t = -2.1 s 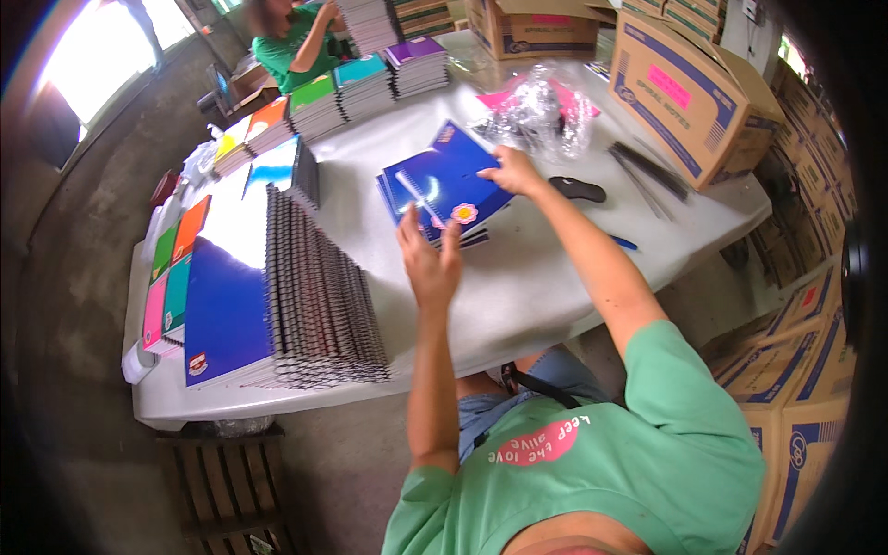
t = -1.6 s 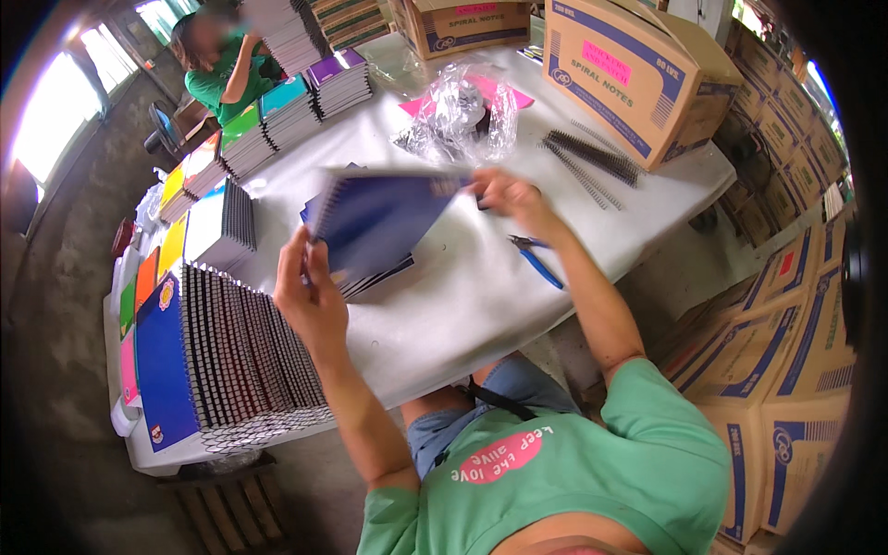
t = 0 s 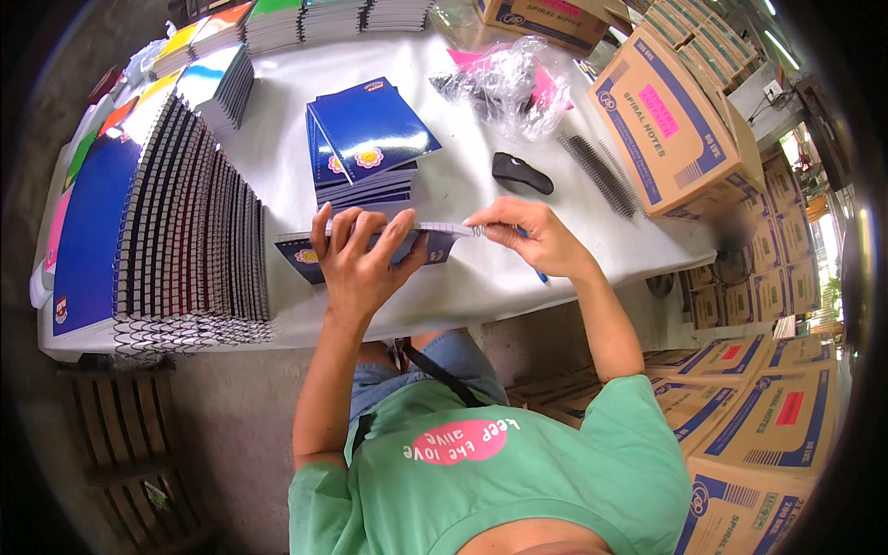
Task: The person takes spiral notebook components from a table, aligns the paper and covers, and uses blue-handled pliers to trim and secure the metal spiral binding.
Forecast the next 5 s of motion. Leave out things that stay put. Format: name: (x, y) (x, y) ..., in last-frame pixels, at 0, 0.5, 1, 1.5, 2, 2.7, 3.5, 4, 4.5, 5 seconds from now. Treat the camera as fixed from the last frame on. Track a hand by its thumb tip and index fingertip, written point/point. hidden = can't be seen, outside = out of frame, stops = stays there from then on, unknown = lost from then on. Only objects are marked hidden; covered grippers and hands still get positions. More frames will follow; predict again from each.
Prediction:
blue notebook with flower sticker: (375, 250) (372, 238) (371, 239) (375, 237) (375, 235) (379, 262) (373, 266) (386, 269) stops
black metal spiral coil: (497, 230) (490, 225) (511, 216) (506, 215) (521, 243) (524, 322) (493, 288) (492, 269) (481, 260) (475, 266)
black rubber coil-spinning tool: (522, 172) (522, 172) (522, 172) (522, 172) (522, 172) (513, 171) (460, 253) (485, 220) (481, 237) (425, 228)
left hand: (412, 237)/(411, 213) (409, 236)/(415, 205) (436, 226)/(413, 213) (453, 223)/(412, 219) (452, 229)/(410, 218) (447, 295)/(421, 266) (453, 294)/(413, 258) (436, 276)/(377, 210) (414, 260)/(351, 235) (409, 269)/(350, 238)
right hand: (487, 235)/(470, 223) (459, 240)/(463, 221) (481, 231)/(473, 195) (489, 219)/(480, 209) (481, 230)/(468, 180) (535, 189)/(526, 172) (483, 251)/(477, 236) (476, 246)/(469, 222) (459, 226)/(451, 217) (445, 228)/(426, 218)

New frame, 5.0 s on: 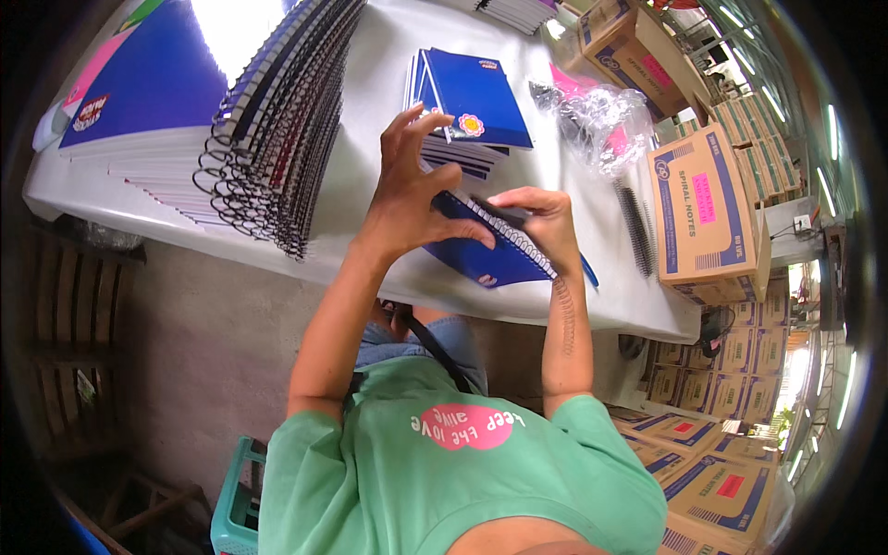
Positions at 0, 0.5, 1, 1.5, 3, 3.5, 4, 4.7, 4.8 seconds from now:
blue notebook with flower sticker: (469, 240) (480, 247) (480, 243) (470, 229) (615, 188) hidden (216, 19) (205, 14) (205, 14)
blue notebook with flower sticker: (476, 99) (476, 99) (476, 99) (476, 99) (476, 99) (476, 99) (476, 99) (513, 118) (501, 130)
black metal spiral coil: (544, 264) (522, 246) (488, 224) (494, 195) (638, 136) hidden outside stops
black rubber coil-spinning tool: (502, 212) (509, 180) (483, 183) (582, 188) stops
left hand: (487, 242)/(443, 191) (474, 230)/(423, 159) (469, 229)/(412, 150) (429, 177)/(418, 173) (424, 159)/(389, 103) unknown
right hand: (520, 219)/(512, 203) (508, 200)/(501, 175) (480, 190)/(466, 167) (561, 237)/(592, 218) (580, 227)/(585, 200) unknown

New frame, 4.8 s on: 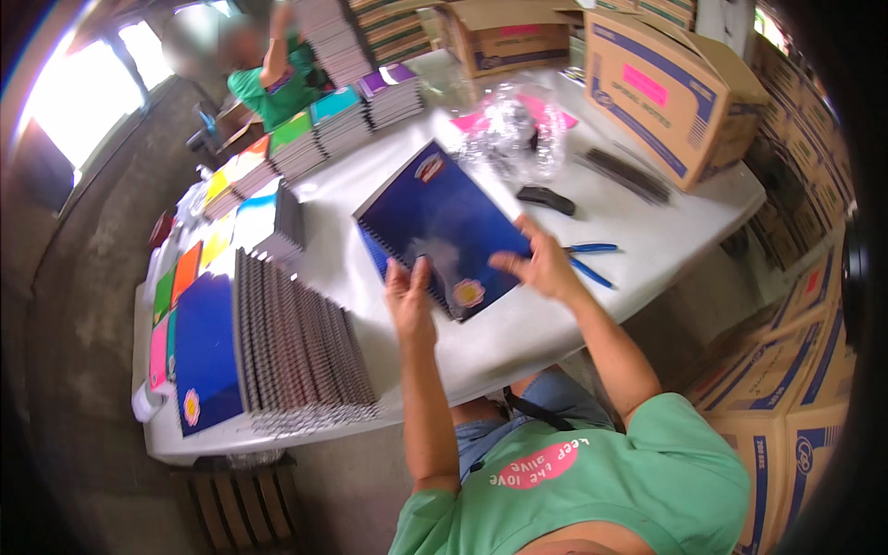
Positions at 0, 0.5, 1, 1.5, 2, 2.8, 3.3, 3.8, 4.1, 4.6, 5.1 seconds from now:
blue notebook with flower sticker: (444, 229) (476, 316) (470, 317) (467, 320) (464, 318) (467, 319) (472, 320) (461, 312) (475, 314) (482, 312) (486, 312)
black metal spiral coil: hidden hidden (550, 305) (552, 270) (589, 284) (584, 308) (583, 311) (563, 303) (553, 289) (523, 291) (496, 291)
black rubber coil-spinning tool: (547, 200) (547, 200) (547, 200) (547, 200) (547, 200) (542, 197) (569, 296) (533, 260) (537, 265) (462, 272) (463, 266)
left hand: (423, 260)/(407, 255) (468, 311)/(468, 291) (489, 307)/(477, 281) (495, 309)/(486, 292) (495, 307)/(486, 289) (509, 322)/(485, 317) (527, 313)/(487, 317) (533, 312)/(478, 279) (482, 311)/(437, 293) (487, 309)/(435, 302) (474, 305)/(400, 292)
right hand: (495, 261)/(499, 224) (598, 177)/(600, 163) (566, 316)/(554, 257) (555, 271)/(541, 262) (537, 309)/(536, 288) (555, 216)/(540, 193) (555, 282)/(548, 281) (540, 284)/(524, 283) (528, 281)/(504, 273) (501, 272)/(478, 260) (473, 276)/(444, 272)

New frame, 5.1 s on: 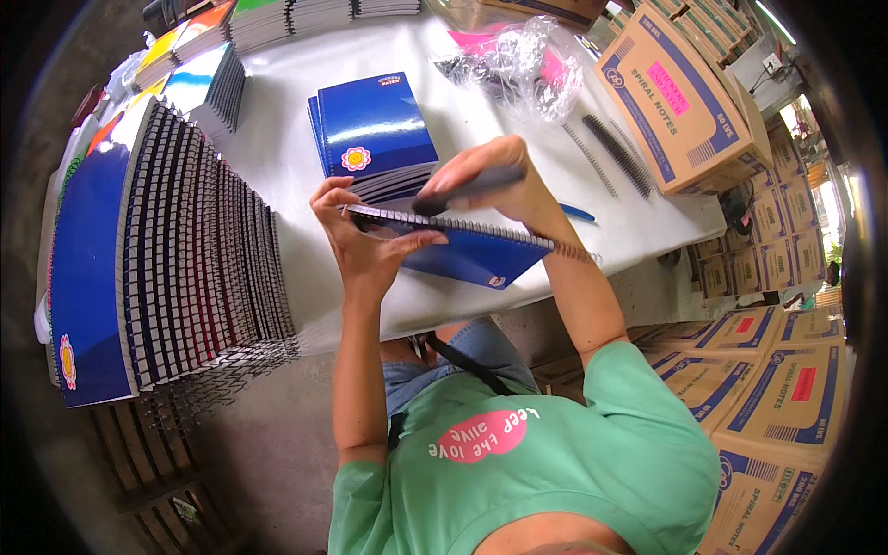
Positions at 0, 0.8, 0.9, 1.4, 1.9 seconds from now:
blue notebook with flower sticker: (458, 250) (457, 213) (465, 205) (459, 200) (449, 199)
black metal spiral coil: (479, 228) (467, 183) (475, 185) (466, 178) (448, 170)
black rubber coil-spinning tool: (469, 189) (564, 163) stops
blue-handled pliers: (574, 214) (560, 220) (559, 234) (499, 281) (522, 290)
left hand: (447, 237)/(355, 201) (398, 227)/(388, 214) (420, 234)/(408, 215) (422, 246)/(423, 213) (382, 231)/(366, 210)
right hand: (452, 203)/(422, 188) (544, 235)/(554, 199) (553, 239)/(560, 210) (477, 302)/(467, 264) (480, 295)/(459, 261)

